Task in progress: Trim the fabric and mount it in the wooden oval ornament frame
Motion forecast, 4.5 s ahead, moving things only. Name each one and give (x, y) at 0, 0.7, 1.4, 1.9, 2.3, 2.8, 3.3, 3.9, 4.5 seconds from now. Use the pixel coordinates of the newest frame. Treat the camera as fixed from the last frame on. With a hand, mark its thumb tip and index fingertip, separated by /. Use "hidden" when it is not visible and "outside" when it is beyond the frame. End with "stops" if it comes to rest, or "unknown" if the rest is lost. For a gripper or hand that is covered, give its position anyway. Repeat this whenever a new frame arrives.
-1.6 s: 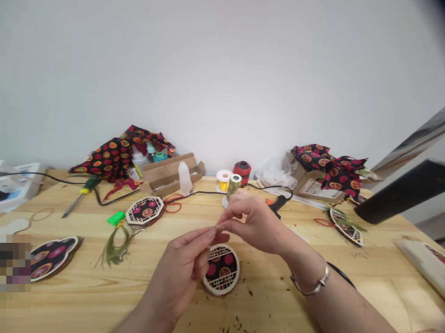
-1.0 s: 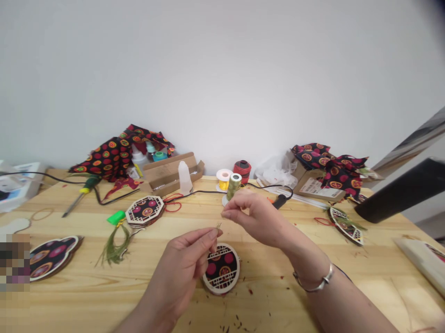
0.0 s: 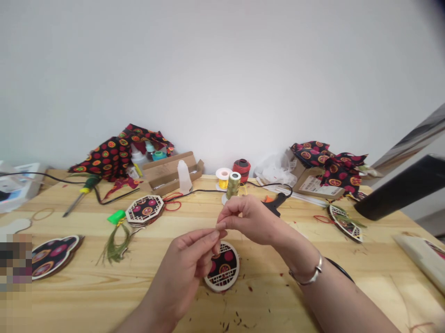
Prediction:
green thread bundle: (219, 232) (220, 225) (221, 228) (213, 225) (206, 230) (201, 227) (204, 216) (208, 227) (204, 218)
left hand: (222, 231)/(225, 238) (220, 227)/(226, 232) (228, 236)/(229, 240) (219, 231)/(219, 222) (205, 220)/(207, 217) (200, 217)/(200, 217) (183, 213)/(180, 215) (199, 217)/(196, 229) (190, 219)/(182, 223)
right hand: (218, 224)/(220, 232) (224, 212)/(225, 219) (221, 216)/(221, 223) (225, 200)/(216, 211) (207, 220)/(191, 213) (204, 229)/(211, 245) (223, 209)/(224, 217) (209, 220)/(190, 208) (218, 213)/(220, 218)

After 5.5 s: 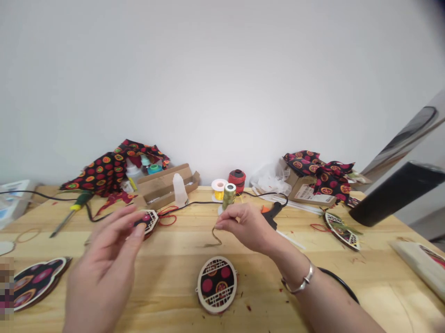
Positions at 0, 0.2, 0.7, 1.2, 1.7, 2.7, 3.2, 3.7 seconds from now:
green thread bundle: (216, 236) (208, 245) (209, 239) (209, 236) (208, 238) (199, 245) (208, 264) (217, 285)
black scissors: (335, 279) (335, 279) (335, 279) (335, 279) (335, 279) (335, 279) (335, 279) (315, 286)
right hand: (217, 225)/(216, 231) (214, 231)/(211, 241) (214, 232)/(213, 242) (220, 223)/(219, 231) (224, 199)/(222, 205) (246, 154)/(243, 158) (259, 174)/(257, 184) (332, 303)/(314, 280)

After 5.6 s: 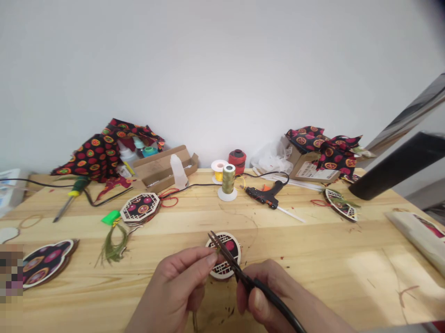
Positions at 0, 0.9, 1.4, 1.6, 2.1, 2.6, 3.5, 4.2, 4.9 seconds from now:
green thread bundle: (216, 252) (216, 252) (188, 297) (192, 302) (196, 305) (204, 318) (200, 309) (210, 255) (210, 249)
black scissors: hidden (249, 281) (248, 319) (259, 315) (289, 313) (302, 288) (321, 253) stops
left hand: (220, 253)/(223, 259) (221, 254)/(222, 267) (201, 240)/(203, 245) (204, 242)/(206, 248) (207, 242)/(209, 248) (220, 251)/(228, 257) (208, 244)/(208, 256) (212, 253)/(221, 259) (211, 252)/(218, 253)

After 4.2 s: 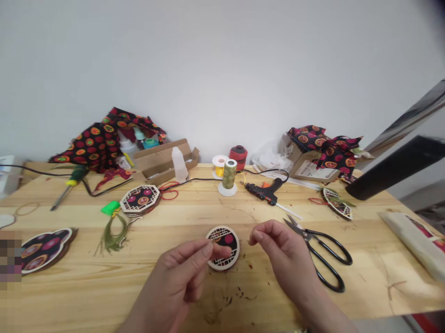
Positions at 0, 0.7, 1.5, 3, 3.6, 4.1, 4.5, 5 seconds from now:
green thread bundle: (211, 246) (212, 240) (230, 260) (219, 241) (223, 244) (221, 244) (229, 254) (227, 247)
left hand: (214, 244)/(222, 251) (213, 242)/(219, 245) (231, 262)/(237, 274) (224, 244)/(227, 248) (227, 247)/(227, 259) (226, 244)/(225, 262) (228, 251)/(224, 277) (229, 248)/(231, 269)
right hand: (255, 233)/(253, 243) (236, 252)/(225, 258) (226, 236)/(228, 247) (217, 268)/(217, 274) (229, 243)/(228, 249) (231, 243)/(228, 239) (226, 260)/(224, 248) (228, 246)/(233, 253)

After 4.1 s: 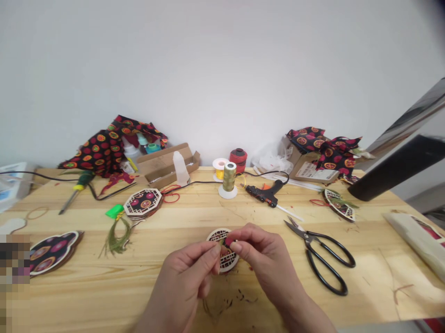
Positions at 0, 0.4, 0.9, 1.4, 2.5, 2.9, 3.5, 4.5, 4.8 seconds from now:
green thread bundle: (220, 246) (228, 255) (227, 249) (228, 251) (209, 234) (205, 238) (207, 227) (204, 231) (209, 239)
left hand: (225, 245)/(225, 263) (227, 253)/(224, 279) (228, 250)/(230, 271) (232, 251)/(230, 272) (214, 234)/(216, 224) (205, 229)/(210, 224) (174, 223)/(171, 233) (171, 237)/(173, 234) (179, 230)/(185, 220)
right hand: (229, 244)/(227, 240) (225, 261)/(222, 250) (227, 248)/(232, 254) (227, 243)/(232, 251) (215, 241)/(199, 252) (215, 245)/(209, 263) (236, 219)/(235, 231) (230, 217)/(226, 230) (223, 229)/(220, 245)

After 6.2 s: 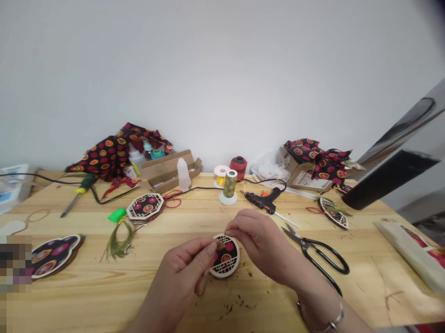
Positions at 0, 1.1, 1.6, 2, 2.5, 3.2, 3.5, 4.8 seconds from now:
green thread bundle: (216, 240) (217, 242) (204, 285) (202, 283) (200, 282) (201, 284) (206, 285) (206, 285)
black scissors: (316, 253) (316, 253) (310, 251) (309, 250) (310, 254) (256, 290) (253, 280) (252, 278)
left hand: (218, 244)/(223, 248) (224, 244)/(220, 265) (220, 242)/(221, 249) (212, 238)/(215, 242) (210, 237)/(213, 240) (214, 239)/(217, 246) (223, 245)/(227, 253) (224, 245)/(228, 254)
right hand: (232, 230)/(228, 242) (225, 237)/(224, 249) (304, 246)/(299, 238) (314, 258)/(305, 249) (319, 265)/(313, 252) (250, 315)/(248, 309) (247, 308)/(249, 307) (243, 304)/(246, 306)

